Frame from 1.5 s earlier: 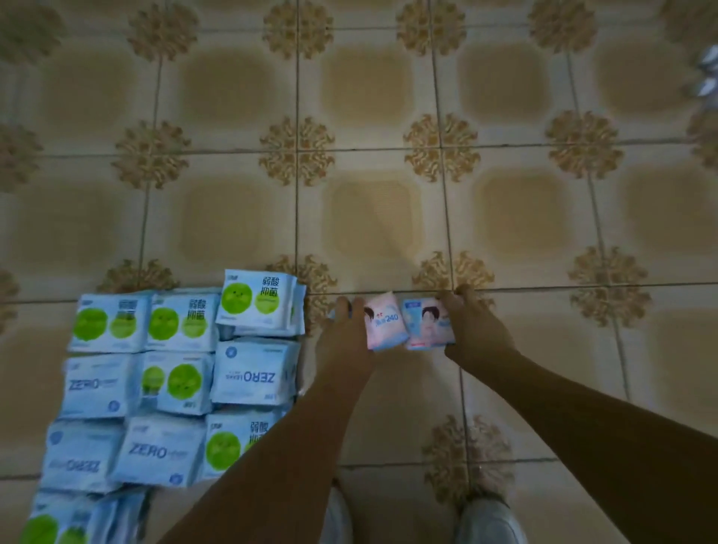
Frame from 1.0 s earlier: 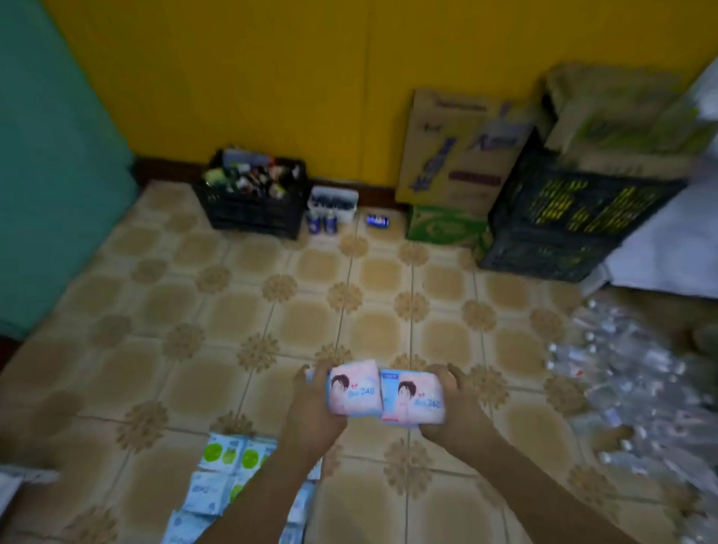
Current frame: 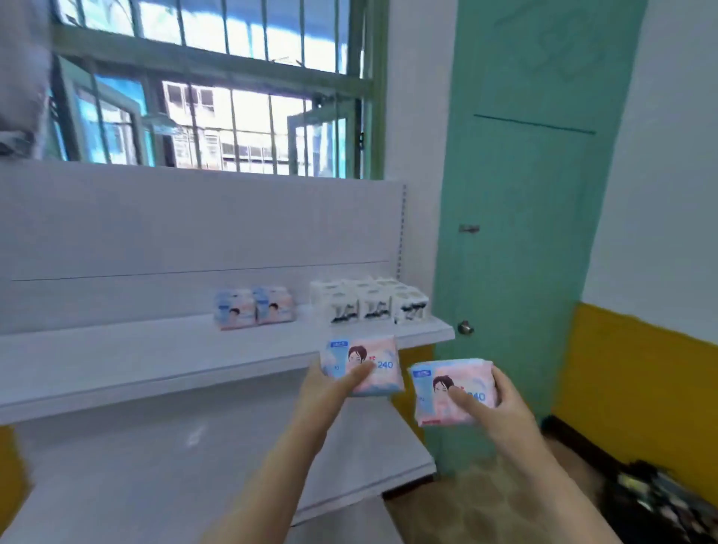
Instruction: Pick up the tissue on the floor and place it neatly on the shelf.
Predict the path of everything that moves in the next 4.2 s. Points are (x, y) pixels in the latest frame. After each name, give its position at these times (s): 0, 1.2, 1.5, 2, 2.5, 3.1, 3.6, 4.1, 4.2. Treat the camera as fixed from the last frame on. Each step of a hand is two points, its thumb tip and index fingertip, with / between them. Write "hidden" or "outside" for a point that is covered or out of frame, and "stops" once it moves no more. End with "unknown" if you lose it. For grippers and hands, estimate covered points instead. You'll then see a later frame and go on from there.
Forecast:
pink tissue pack: (362, 366) (232, 320) stops
pink tissue pack: (453, 391) (279, 318) stops
left hand: (372, 367)/(358, 358) (237, 324)/(224, 309) (239, 326)/(228, 303) (219, 286)/(225, 298) (223, 284)/(211, 276) (368, 395)/(373, 370) outside outside outside
right hand: (449, 398)/(463, 375) (279, 321)/(290, 301) (265, 320)/(277, 304) (278, 281)/(273, 294) (278, 279)/(287, 278) (393, 326)/(414, 320) outside outside outside

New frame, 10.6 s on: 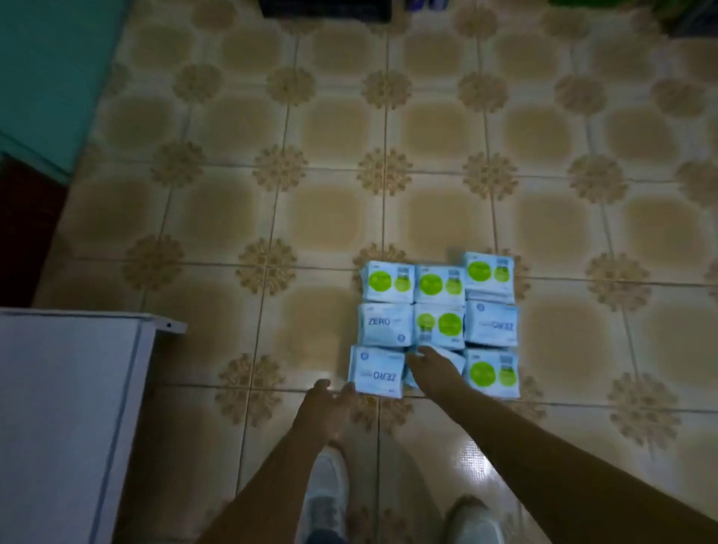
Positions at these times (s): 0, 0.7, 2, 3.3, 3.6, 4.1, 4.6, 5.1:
blue ZERO tissue packs: (377, 371) (338, 342) hidden hidden hidden hidden hidden hidden
left hand: (352, 382)/(328, 381) (338, 343)/(334, 339) unknown
right hand: (411, 354)/(414, 355) (345, 302)/(357, 329) unknown

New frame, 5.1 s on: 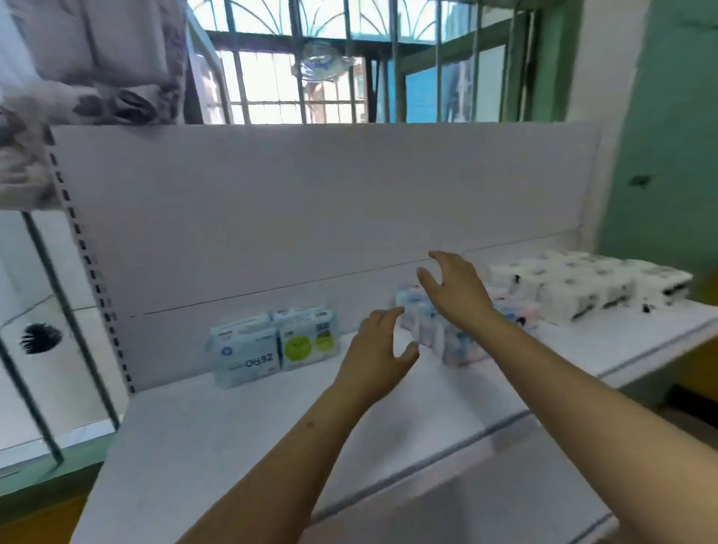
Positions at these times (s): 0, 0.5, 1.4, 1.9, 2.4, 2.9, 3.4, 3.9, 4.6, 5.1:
blue ZERO tissue packs: hidden outside outside outside outside outside outside outside (430, 435) (176, 401)
left hand: (415, 341)/(402, 305) outside outside outside outside outside outside outside (509, 507)/(443, 441) (189, 408)/(141, 399)
right hand: (420, 269)/(431, 253) outside unknown

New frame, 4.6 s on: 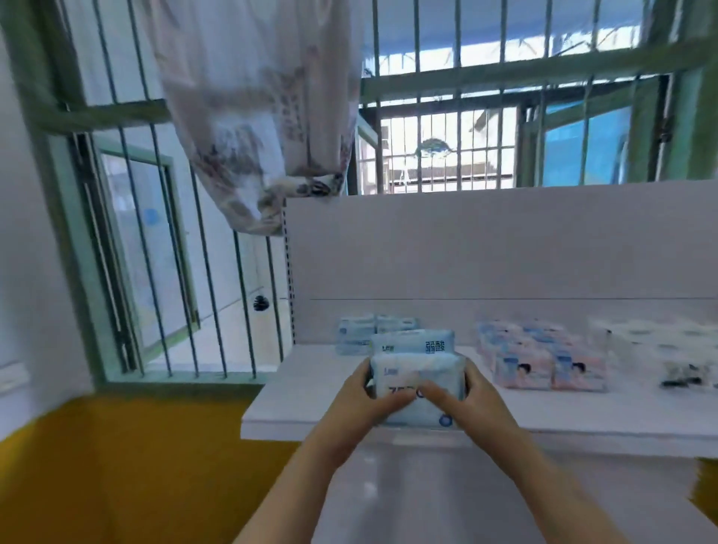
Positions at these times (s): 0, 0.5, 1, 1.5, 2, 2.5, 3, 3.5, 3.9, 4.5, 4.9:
blue tissue packs with green circles: (397, 325) (397, 325) (407, 335) (386, 337) (383, 338) (389, 334) stops
blue ZERO tissue packs: (416, 381) (307, 343) (312, 335) stops
left hand: (415, 392)/(401, 365) (311, 345)/(292, 336) (315, 337)/(284, 309) (313, 345)/(291, 315) (319, 336)/(292, 310) (324, 319)/(311, 302) (454, 370)/(462, 344) outside unknown
right hand: (421, 390)/(432, 364) (357, 333)/(368, 311) (352, 337)/(369, 318) (368, 337)/(386, 305) (360, 334)/(378, 315) (362, 311)/(377, 306) (471, 302)/(496, 295) outside unknown

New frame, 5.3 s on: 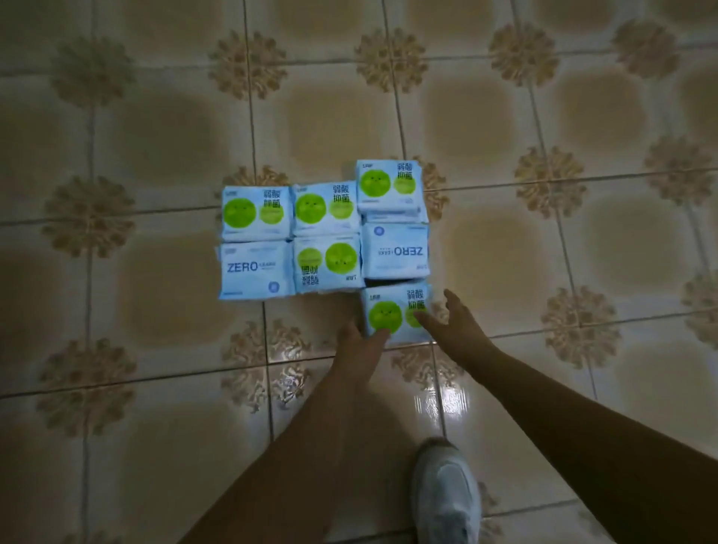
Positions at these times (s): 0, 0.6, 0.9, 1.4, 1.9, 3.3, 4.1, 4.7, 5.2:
blue tissue packs with green circles: (397, 313) outside hidden hidden hidden hidden hidden hidden hidden

